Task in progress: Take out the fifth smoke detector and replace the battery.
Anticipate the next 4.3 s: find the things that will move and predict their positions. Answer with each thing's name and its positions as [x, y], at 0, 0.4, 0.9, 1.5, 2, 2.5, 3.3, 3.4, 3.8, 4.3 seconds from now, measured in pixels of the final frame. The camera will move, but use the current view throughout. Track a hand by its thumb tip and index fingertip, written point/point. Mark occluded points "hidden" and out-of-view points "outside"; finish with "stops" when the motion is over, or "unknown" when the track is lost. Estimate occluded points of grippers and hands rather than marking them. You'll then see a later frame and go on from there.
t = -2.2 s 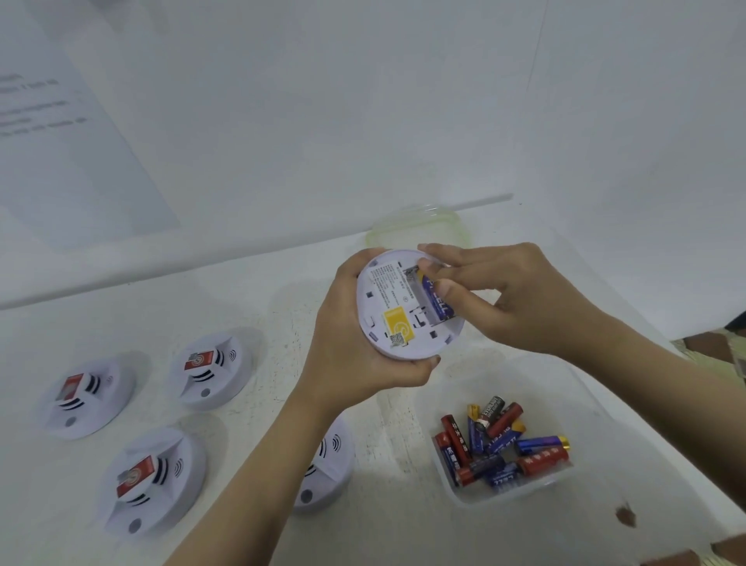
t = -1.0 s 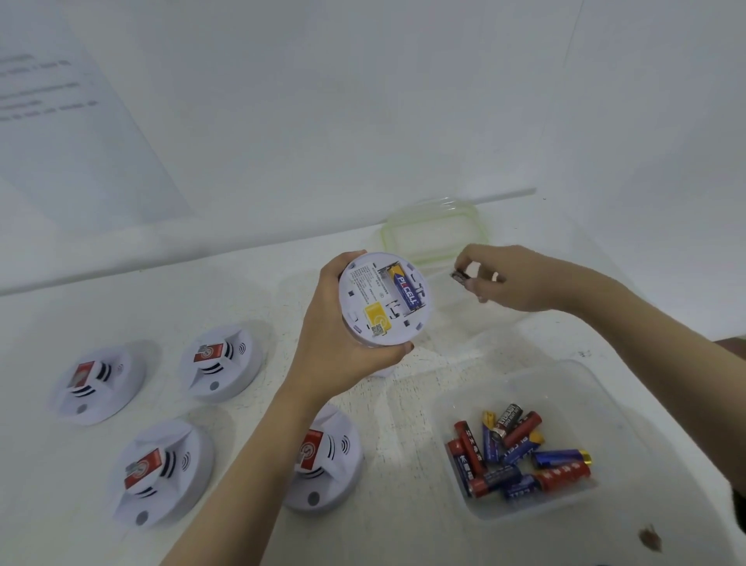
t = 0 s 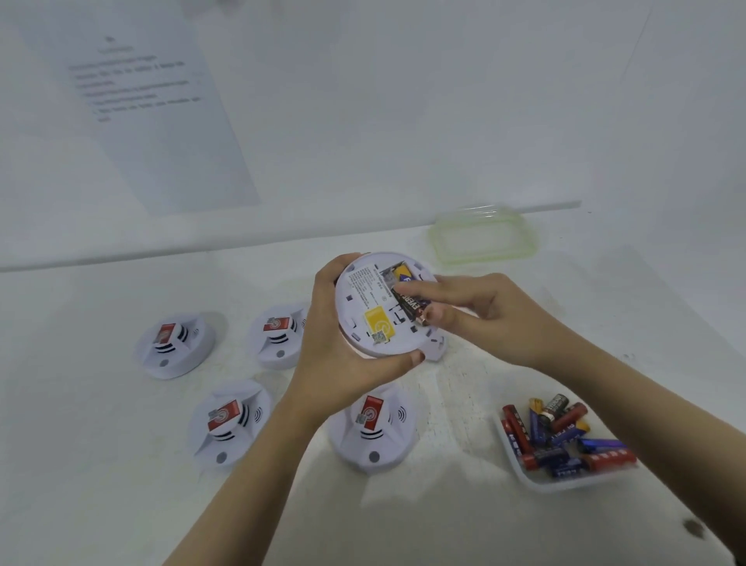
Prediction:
white round smoke detector: [386, 303] [352, 307] [275, 321] [231, 338] [217, 333] [218, 330] [218, 332] [216, 332] [212, 330] [207, 331]
blue and yellow battery: [406, 277] [372, 278] [300, 306] hidden hidden hidden hidden hidden hidden hidden
black battery: [409, 305] [369, 300] [289, 313] [245, 326] hidden hidden hidden hidden hidden hidden
white detector back cover: [432, 348] [432, 348] [401, 341] [278, 318] [233, 333] [236, 331] [226, 331] [227, 329] [234, 327] [246, 328]
left hand: [422, 355]/[370, 265] [385, 361]/[337, 263] [301, 384]/[263, 279] [246, 399]/[222, 291] [225, 395]/[214, 286] [224, 389]/[218, 278] [223, 393]/[225, 280] [224, 393]/[223, 278] [232, 391]/[222, 281] [236, 389]/[220, 262]
right hand: [418, 309]/[394, 288] [372, 310]/[357, 277] [386, 329]/[375, 295] [251, 348]/[250, 278] [212, 368]/[192, 304] [212, 362]/[192, 296] [201, 357]/[184, 297] [199, 353]/[192, 293] [205, 348]/[202, 290] [192, 335]/[234, 272]

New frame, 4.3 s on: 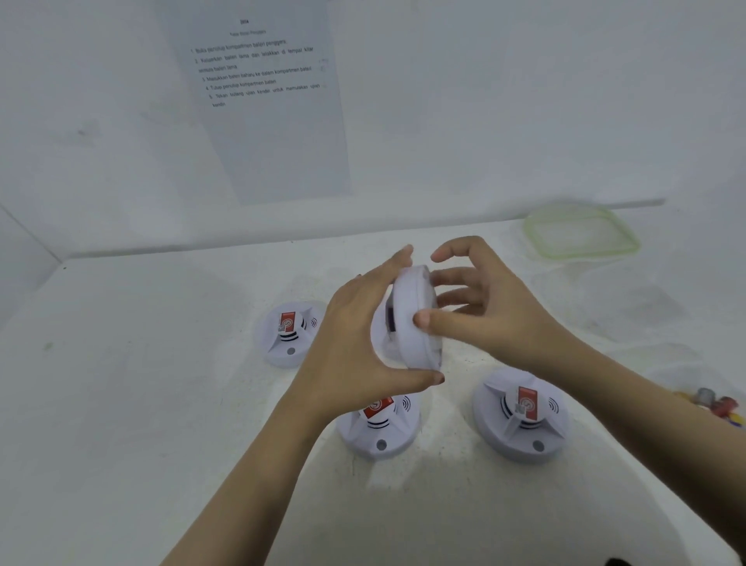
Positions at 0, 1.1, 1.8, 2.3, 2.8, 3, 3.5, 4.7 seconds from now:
white round smoke detector: [410, 319] [428, 319] [431, 320] [434, 321] [434, 328] [434, 336] [435, 341] [455, 325]
left hand: [447, 377]/[416, 251] [422, 378]/[402, 273] [424, 378]/[405, 276] [429, 377]/[409, 276] [426, 380]/[414, 287] [423, 387]/[418, 296] [427, 390]/[422, 301] [450, 374]/[442, 286]
right hand: [409, 322]/[428, 261] [442, 365]/[430, 269] [445, 367]/[433, 272] [448, 367]/[438, 272] [463, 357]/[446, 281] [461, 364]/[450, 299] [464, 365]/[449, 303] [483, 347]/[474, 284]

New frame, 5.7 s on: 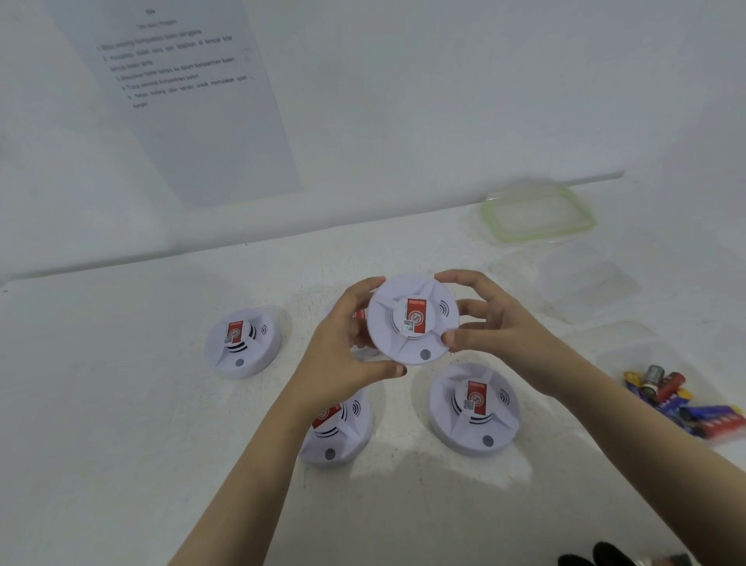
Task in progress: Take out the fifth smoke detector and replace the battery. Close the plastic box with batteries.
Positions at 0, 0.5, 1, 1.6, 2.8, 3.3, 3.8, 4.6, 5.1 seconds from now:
white round smoke detector: [413, 319] [417, 315] [434, 304] [466, 305] stops
clear lid with green rim: [536, 212] [536, 212] [536, 212] [536, 212] [579, 174] [609, 254] [598, 266] [603, 267] [604, 256]
left hand: [408, 372]/[391, 283] [409, 367]/[393, 280] [430, 346]/[403, 271] [462, 327]/[429, 262] [543, 145]/[545, 146] [565, 252]/[546, 232] [551, 261]/[526, 257] [617, 298]/[577, 262] [566, 280]/[591, 228]
right hand: [444, 340]/[434, 280] [448, 336]/[437, 278] [457, 312]/[447, 270] [486, 301]/[479, 274] [634, 151]/[639, 143] [654, 206]/[643, 208] [653, 226]/[633, 218] [625, 303]/[607, 235] [644, 294]/[619, 231]

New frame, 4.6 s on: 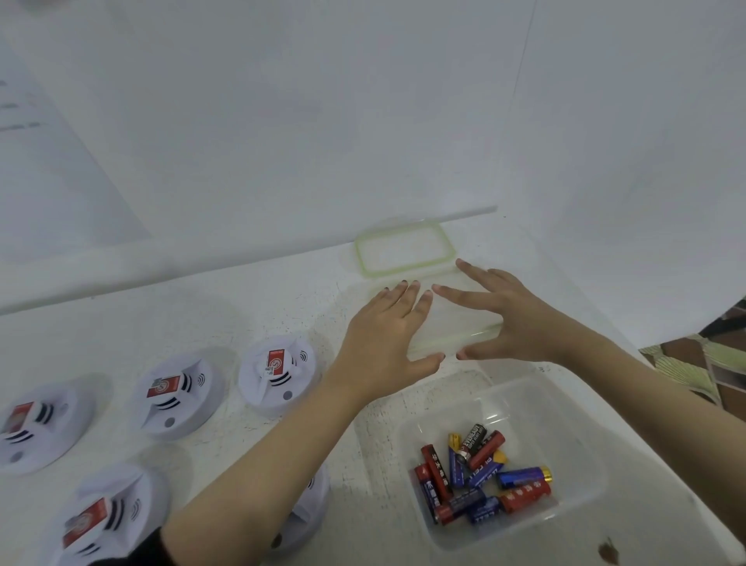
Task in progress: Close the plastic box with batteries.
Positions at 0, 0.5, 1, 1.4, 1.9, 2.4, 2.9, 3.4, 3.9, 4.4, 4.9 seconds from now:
clear lid with green rim: [441, 315] [437, 305] [401, 300] [400, 299] [412, 299] [408, 301] [396, 297] [402, 300] [427, 312] stops
empty clear plastic box: [441, 326] [437, 315] [404, 310] [402, 309] [414, 310] [409, 310] [397, 306] [402, 309] [426, 322] stops
left hand: [441, 353]/[419, 310] [402, 332]/[421, 276] [428, 356]/[412, 283] [395, 347]/[414, 289] [416, 341]/[396, 285] [366, 321]/[389, 273] [413, 359]/[403, 282] [406, 311]/[398, 278] [375, 321]/[384, 300] [348, 271]/[361, 250] [352, 271]/[358, 256]
right hand: [454, 356]/[432, 285] [458, 351]/[436, 283] [444, 360]/[426, 309] [441, 327]/[423, 299] [436, 330]/[422, 291] [462, 320]/[426, 291] [436, 358]/[420, 316] [455, 330]/[428, 308] [466, 294]/[447, 272] [468, 250]/[456, 238] [458, 253]/[442, 235]

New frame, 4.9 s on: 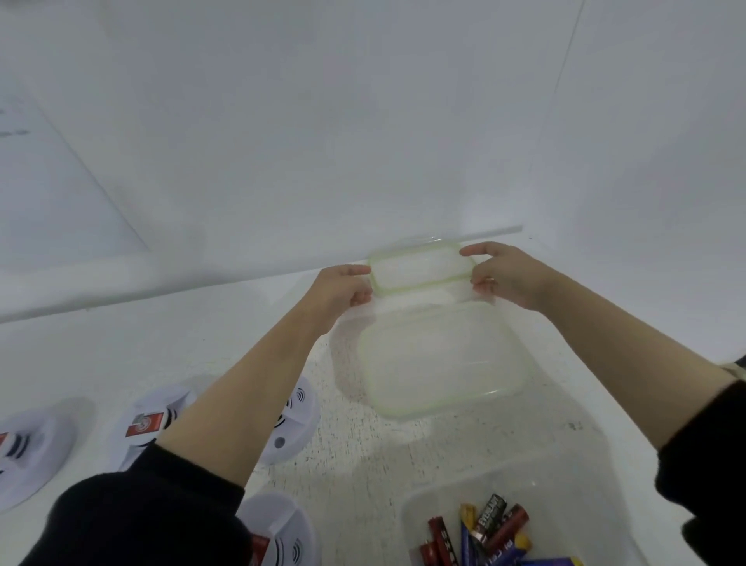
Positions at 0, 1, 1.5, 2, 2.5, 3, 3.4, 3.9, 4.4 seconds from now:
clear lid with green rim: [420, 266] [528, 555] outside outside outside outside outside outside outside
clear plastic box of batteries: [504, 523] [504, 523] [504, 523] [515, 557] [510, 548] outside [494, 558] outside [484, 562]
left hand: [360, 296]/[367, 279] [406, 459]/[389, 433] [420, 548]/[395, 513] outside/[513, 490] outside/[499, 481] outside outside/[519, 563] outside outside
right hand: [478, 282]/[461, 259] [552, 401]/[554, 388] [563, 475]/[549, 437] outside/[496, 504] outside/[493, 506] outside outside outside outside/[523, 565]

